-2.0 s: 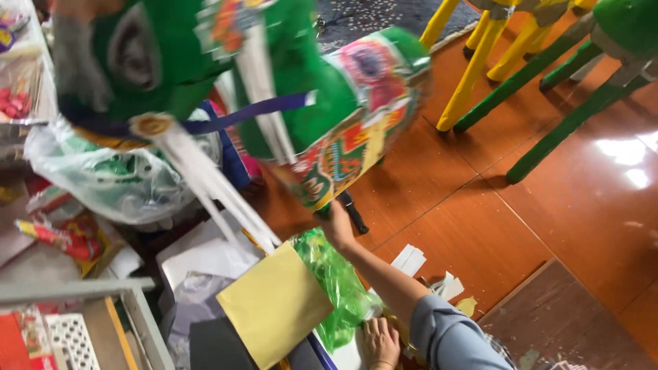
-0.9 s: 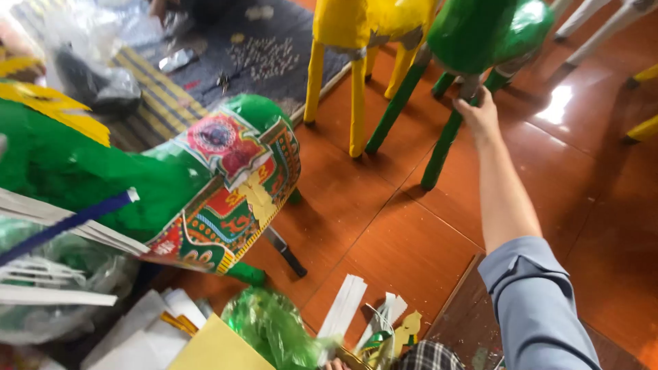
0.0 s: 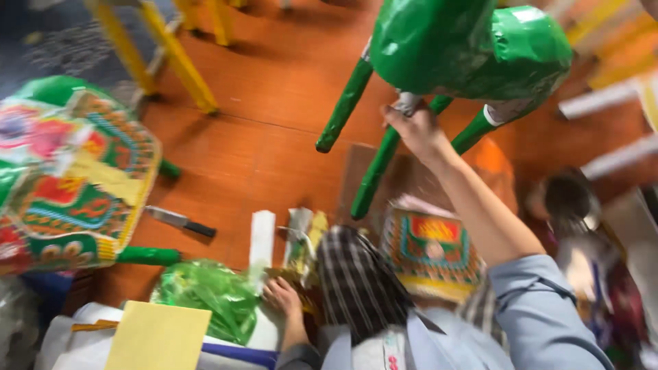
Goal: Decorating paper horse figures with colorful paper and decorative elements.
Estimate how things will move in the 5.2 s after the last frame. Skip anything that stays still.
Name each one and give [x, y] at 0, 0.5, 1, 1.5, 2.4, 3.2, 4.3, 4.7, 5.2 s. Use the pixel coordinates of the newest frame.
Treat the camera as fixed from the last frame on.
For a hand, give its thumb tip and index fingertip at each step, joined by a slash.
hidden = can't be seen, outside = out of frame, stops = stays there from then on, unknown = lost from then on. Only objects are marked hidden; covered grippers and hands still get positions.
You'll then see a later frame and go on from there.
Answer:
plain green paper horse: [473, 51] [543, 172] [501, 160] [504, 155] [500, 155] [511, 159] [505, 160] stops
glue brush stick: hidden hidden [584, 230] [584, 230] [556, 228] [611, 187] [497, 215] [548, 230] [485, 219]
left hand: [278, 276]/[276, 282] [354, 264]/[343, 252] [395, 232]/[384, 208] [403, 222]/[395, 203] [382, 243]/[378, 229] [402, 222]/[383, 199] [403, 220]/[394, 209] stops
right hand: [383, 108]/[389, 103] [411, 176]/[418, 181] [477, 240]/[480, 237] [488, 216]/[492, 214] [550, 241]/[551, 236] [599, 241]/[605, 218] [499, 237]/[495, 233] [529, 255]/[522, 252] [470, 237]/[473, 237]

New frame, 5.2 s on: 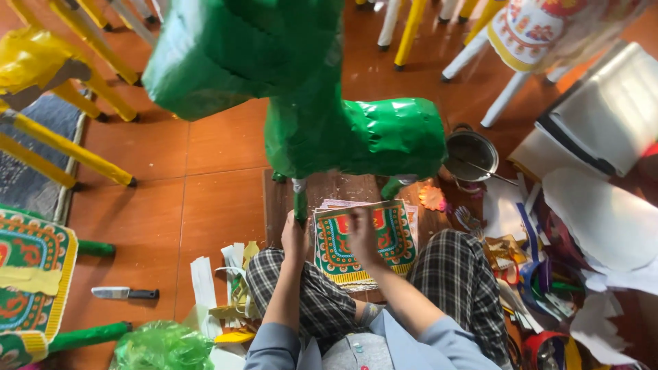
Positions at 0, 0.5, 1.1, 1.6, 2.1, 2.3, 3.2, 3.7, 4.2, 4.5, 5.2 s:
plain green paper horse: [352, 136] [354, 134] [353, 135] [352, 131] [340, 136] [336, 133] [346, 140] stops
glue brush stick: [347, 195] [411, 183] [361, 194] [384, 178] [457, 169] [463, 168] hidden hidden hidden hidden [463, 185]
left hand: [311, 218]/[298, 212] [311, 217]/[299, 212] [297, 216]/[297, 223] [310, 218]/[298, 210] [310, 222]/[292, 213] [303, 245]/[299, 235] [355, 278]/[357, 264] [350, 277]/[356, 261] [351, 276]/[358, 265] [353, 275]/[357, 267] [321, 256]/[321, 256]
right hand: [347, 215]/[351, 214] [402, 211]/[400, 213] [360, 218]/[362, 210] [388, 207]/[384, 207] [459, 193]/[457, 194] [470, 183]/[469, 180] [437, 242]/[433, 235] [390, 262]/[378, 259] [386, 259]/[382, 248] [378, 243]/[377, 226] [471, 203]/[470, 190]

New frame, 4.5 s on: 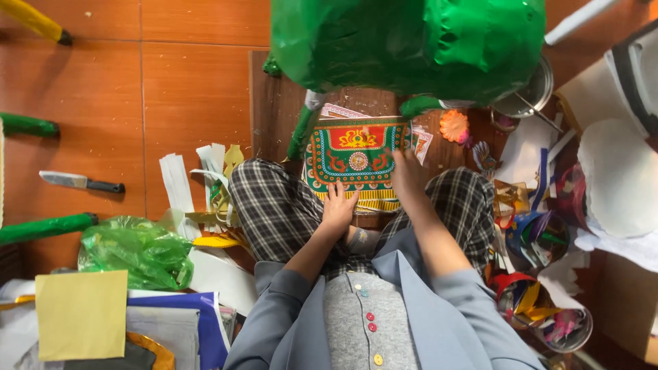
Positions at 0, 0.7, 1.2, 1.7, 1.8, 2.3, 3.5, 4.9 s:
bunch of scalloped gold paper strips: [233, 158] [233, 158] [233, 158] [215, 158] [215, 157] [212, 158] [213, 160] [211, 153]
single scalloped gold paper strip: hidden hidden hidden hidden hidden hidden [266, 212] [363, 161]
left hand: [352, 201]/[357, 193] [323, 181]/[323, 181] [226, 168]/[231, 162] [226, 162]/[214, 163] [225, 160]/[213, 162] [210, 161]/[211, 168] [251, 174]/[253, 170] [355, 158]/[368, 142]
right hand: [390, 175]/[393, 155] [507, 146]/[512, 130] [461, 166]/[461, 162] [460, 167]/[459, 162] [460, 167]/[459, 162] [458, 166]/[456, 162] [377, 184]/[372, 176] [364, 182]/[360, 172]

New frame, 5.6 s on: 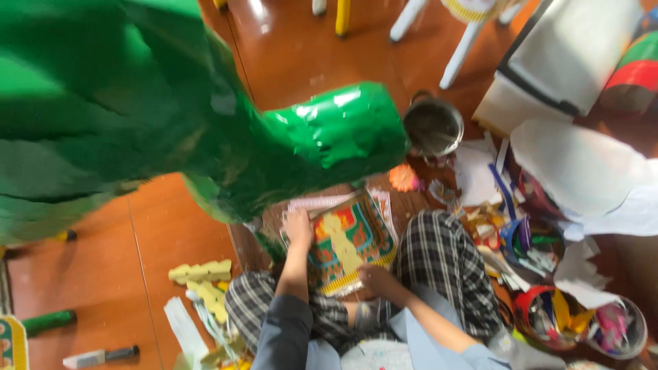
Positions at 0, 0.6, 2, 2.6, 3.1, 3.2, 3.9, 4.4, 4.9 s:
plain green paper horse: [293, 149] [293, 149] [293, 149] [283, 138] [279, 142] [278, 142] [272, 145] [284, 161] [292, 153]
printed green saddle paper: [341, 244] [348, 264] [322, 187] [321, 181] [328, 185] [327, 185] [323, 186] [323, 186] [317, 197]
single scalloped gold paper strip: [340, 243] hidden [326, 190] [327, 191] [334, 194] [333, 194] [322, 199] stops
left hand: [313, 216]/[305, 215] [323, 266]/[325, 266] [247, 206]/[244, 216] [329, 149]/[337, 140] [361, 128]/[334, 107] [361, 128]/[333, 108] [361, 124]/[338, 93] [228, 223]/[147, 222] [252, 206]/[158, 183]
right hand: [362, 279]/[358, 272] [377, 240]/[368, 238] [394, 149]/[398, 149] [393, 148]/[396, 146] [388, 144]/[406, 122] [386, 143]/[405, 118] [420, 148]/[425, 141] [386, 195]/[380, 184] [329, 195]/[319, 178]

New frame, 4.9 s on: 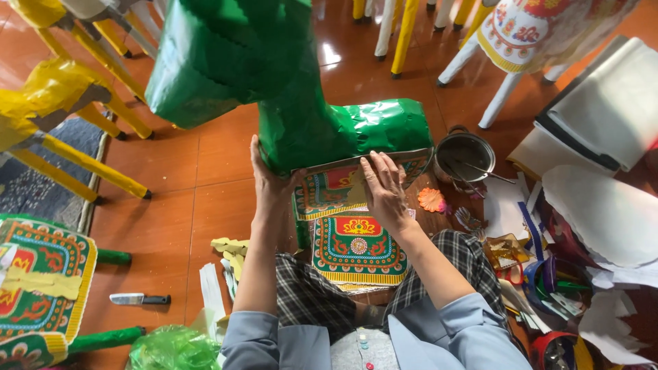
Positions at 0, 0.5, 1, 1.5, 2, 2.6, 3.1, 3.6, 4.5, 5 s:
plain green paper horse: [344, 132] [346, 132] [347, 132] [335, 138] [336, 137] [334, 136] [335, 135] [329, 126] [337, 137] [337, 137]
printed green saddle paper: [355, 185] [362, 183] [364, 181] [364, 177] [364, 179] [357, 182] [351, 185] [340, 184] [350, 184] [350, 184]
left hand: [306, 169]/[248, 135] [308, 168]/[252, 131] [305, 187]/[282, 171] [404, 130]/[382, 110] [402, 129]/[383, 111] [399, 128]/[395, 102] [299, 176]/[246, 143] [299, 165]/[250, 123] [218, 275]/[217, 275] [220, 275]/[215, 278]
right hand: [365, 180]/[360, 160] [337, 184]/[331, 170] [447, 163]/[452, 149] [428, 144]/[441, 122] [442, 148]/[449, 127] [410, 166]/[405, 153] [342, 162]/[352, 121] [354, 154]/[348, 123] unknown

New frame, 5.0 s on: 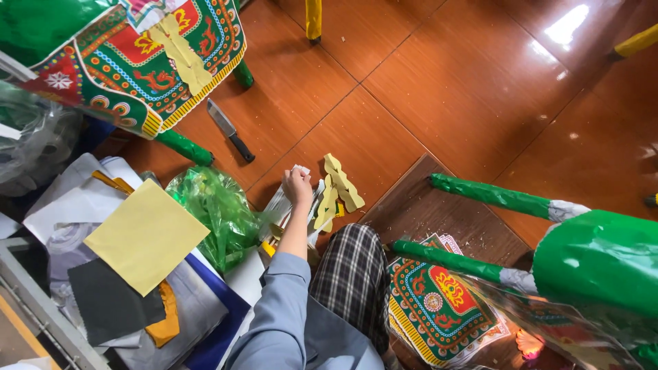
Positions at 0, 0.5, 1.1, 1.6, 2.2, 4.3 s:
plain green paper horse: [607, 272] [607, 272] [607, 272] [640, 287] [646, 283] [563, 215]
white fringed paper strip: [283, 197] [360, 163] [494, 275] [638, 235] [620, 222] [488, 164]
left hand: [309, 177]/[304, 177] [379, 175]/[378, 174] outside outside outside [429, 287]/[441, 294]

